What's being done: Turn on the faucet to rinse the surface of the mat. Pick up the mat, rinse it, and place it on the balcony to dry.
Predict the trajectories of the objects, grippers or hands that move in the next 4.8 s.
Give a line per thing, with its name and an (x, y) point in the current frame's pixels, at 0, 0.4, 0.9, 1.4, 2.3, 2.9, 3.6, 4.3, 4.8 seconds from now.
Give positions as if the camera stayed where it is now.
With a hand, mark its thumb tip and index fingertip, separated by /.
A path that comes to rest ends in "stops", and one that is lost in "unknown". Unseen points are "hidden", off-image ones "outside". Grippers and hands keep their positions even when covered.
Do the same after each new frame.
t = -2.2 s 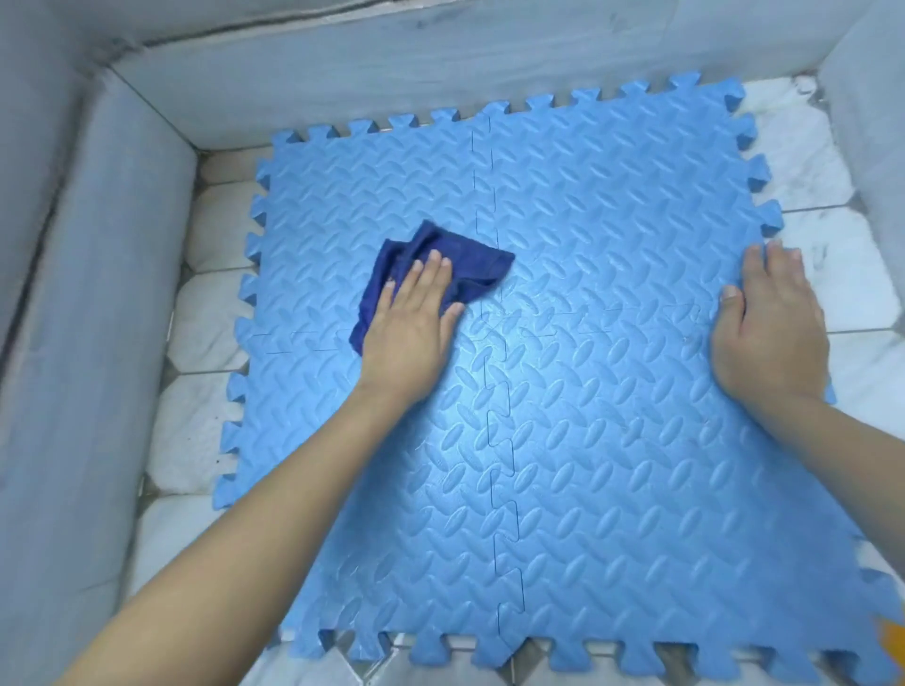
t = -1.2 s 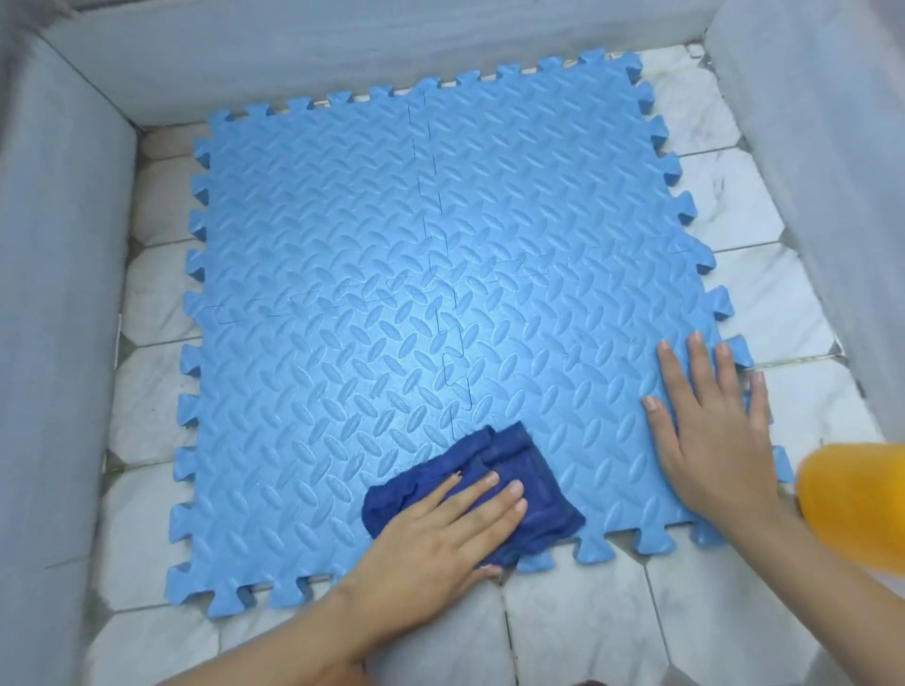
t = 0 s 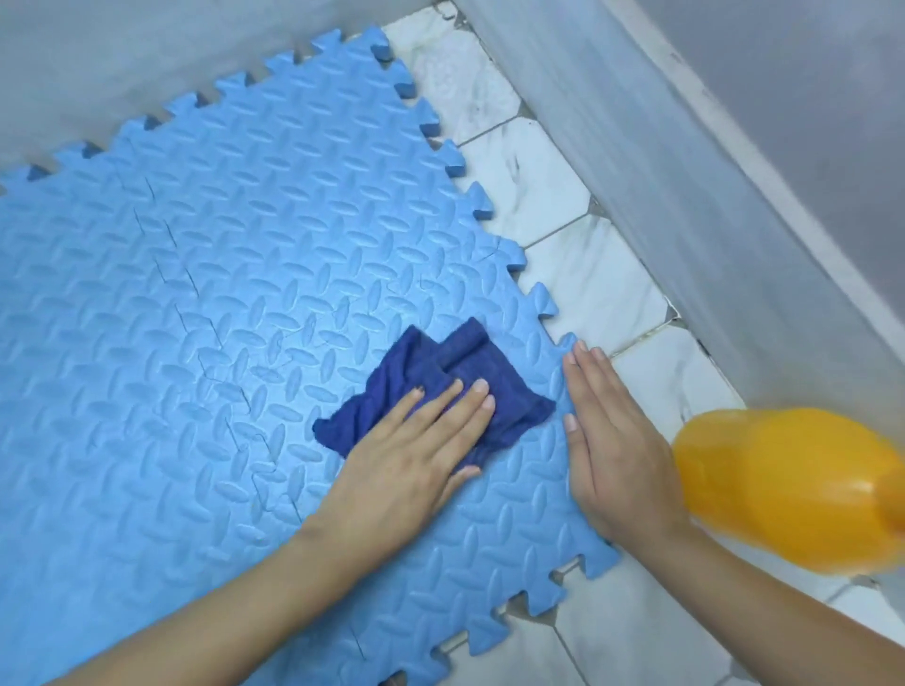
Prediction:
blue interlocking foam mat: (219, 368) (219, 368) (219, 368) (219, 368) (219, 368) (219, 368) (248, 391) outside outside
dark blue rag: (436, 399) (418, 217) (411, 284) (334, 389) (338, 437) (736, 668) (664, 608) hidden hidden
left hand: (468, 456)/(473, 398) (473, 231)/(465, 191) (452, 300)/(434, 251) (367, 442)/(350, 387) (371, 493)/(372, 444) outside/(777, 645) outside outside unknown
right hand: (575, 410)/(571, 355) (577, 411)/(572, 353) (582, 412)/(572, 354) (580, 414)/(570, 355) (580, 568)/(588, 472) outside/(901, 638) (354, 249)/(445, 179) outside unknown

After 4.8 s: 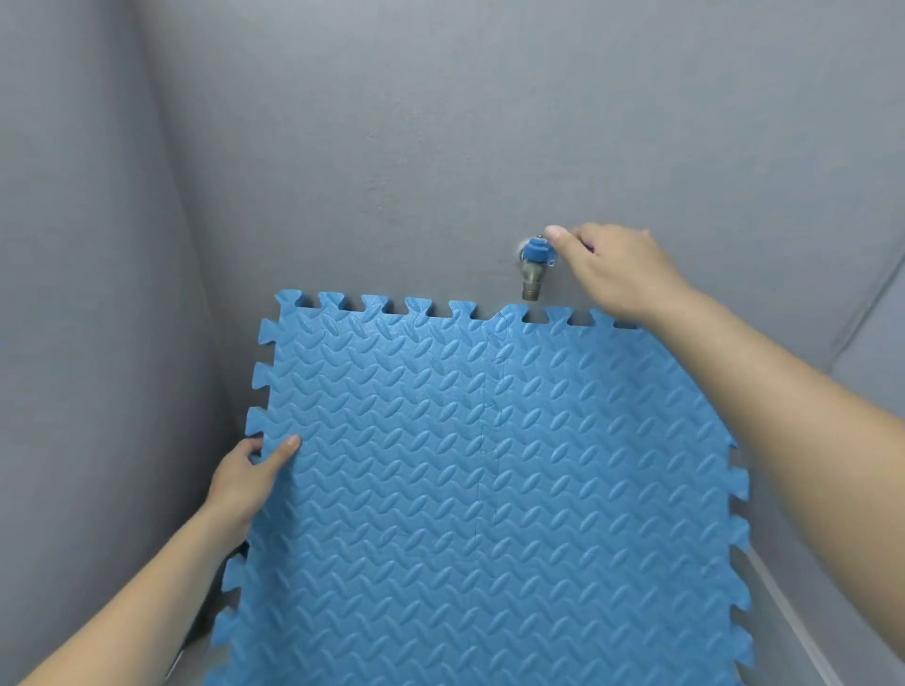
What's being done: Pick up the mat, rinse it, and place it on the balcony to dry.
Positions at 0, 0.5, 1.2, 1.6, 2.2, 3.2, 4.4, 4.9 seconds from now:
blue interlocking foam mat: (488, 535) (505, 559) (518, 570) (571, 581) (441, 585) (455, 593) (455, 663) (475, 311)
blue faucet lever handle: (549, 249) (560, 243) (578, 241) (578, 241) (578, 241) (572, 237) hidden hidden
left hand: (300, 433)/(280, 441) (314, 435)/(290, 435) (333, 438)/(318, 438) (383, 437)/(356, 434) (261, 451)/(232, 452) (271, 451)/(242, 457) (254, 542)/(213, 535) outside
right hand: (560, 221)/(575, 255) (552, 233)/(591, 240) (382, 465)/(388, 412) (581, 539)/(618, 499) outside/(633, 667) (600, 323)/(609, 222) (682, 574)/(720, 590) outside

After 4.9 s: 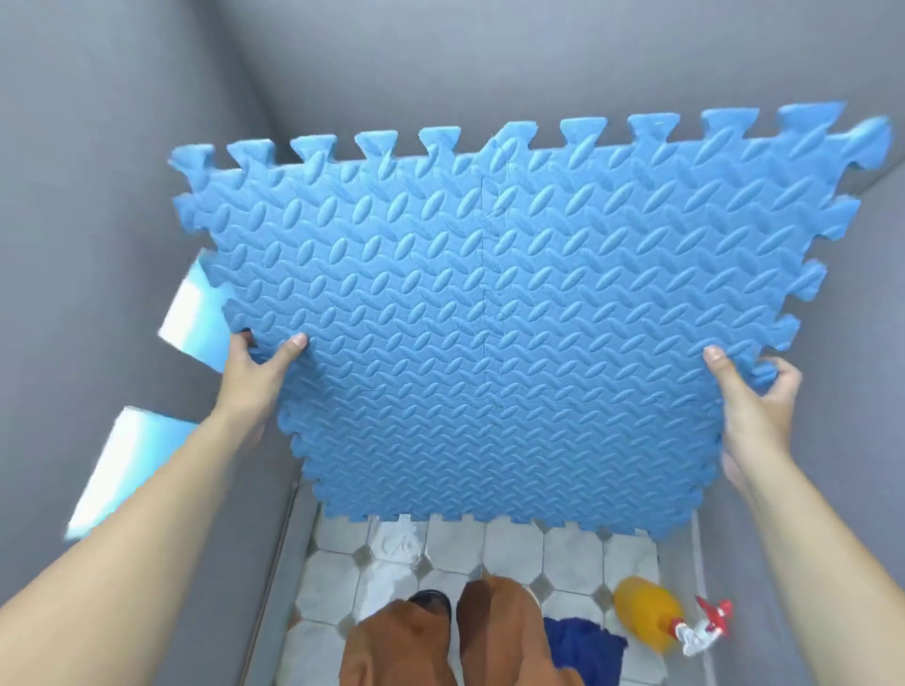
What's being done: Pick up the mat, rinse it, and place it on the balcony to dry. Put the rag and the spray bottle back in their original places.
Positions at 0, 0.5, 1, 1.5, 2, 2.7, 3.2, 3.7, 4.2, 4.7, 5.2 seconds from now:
blue interlocking foam mat: (488, 361) (460, 214) (160, 334) outside hidden outside outside outside stops
left hand: (303, 337)/(272, 331) outside unknown
right hand: (708, 346)/(750, 362) outside unknown

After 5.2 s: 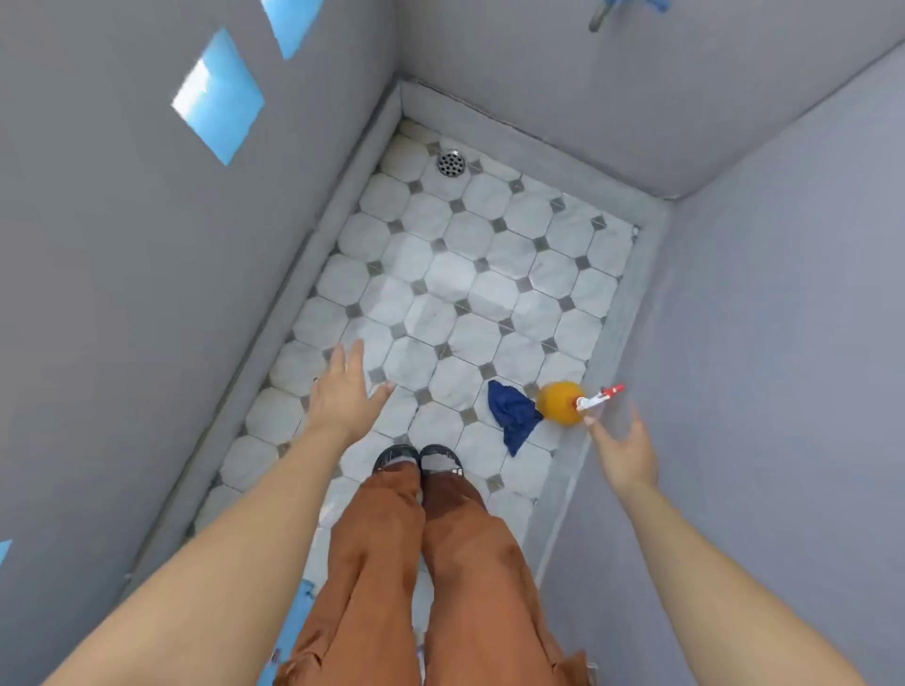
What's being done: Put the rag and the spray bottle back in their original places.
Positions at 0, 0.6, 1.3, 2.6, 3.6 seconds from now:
dark blue rag: (513, 413) (517, 415) (512, 367) outside outside
orange spray bottle: (568, 402) (573, 405) (583, 400) outside outside
left hand: (391, 379)/(356, 339) (509, 393)/(511, 374) (512, 359)/(503, 366) outside outside
right hand: (585, 414)/(627, 407) (562, 400)/(585, 399) (592, 384)/(605, 382) outside outside

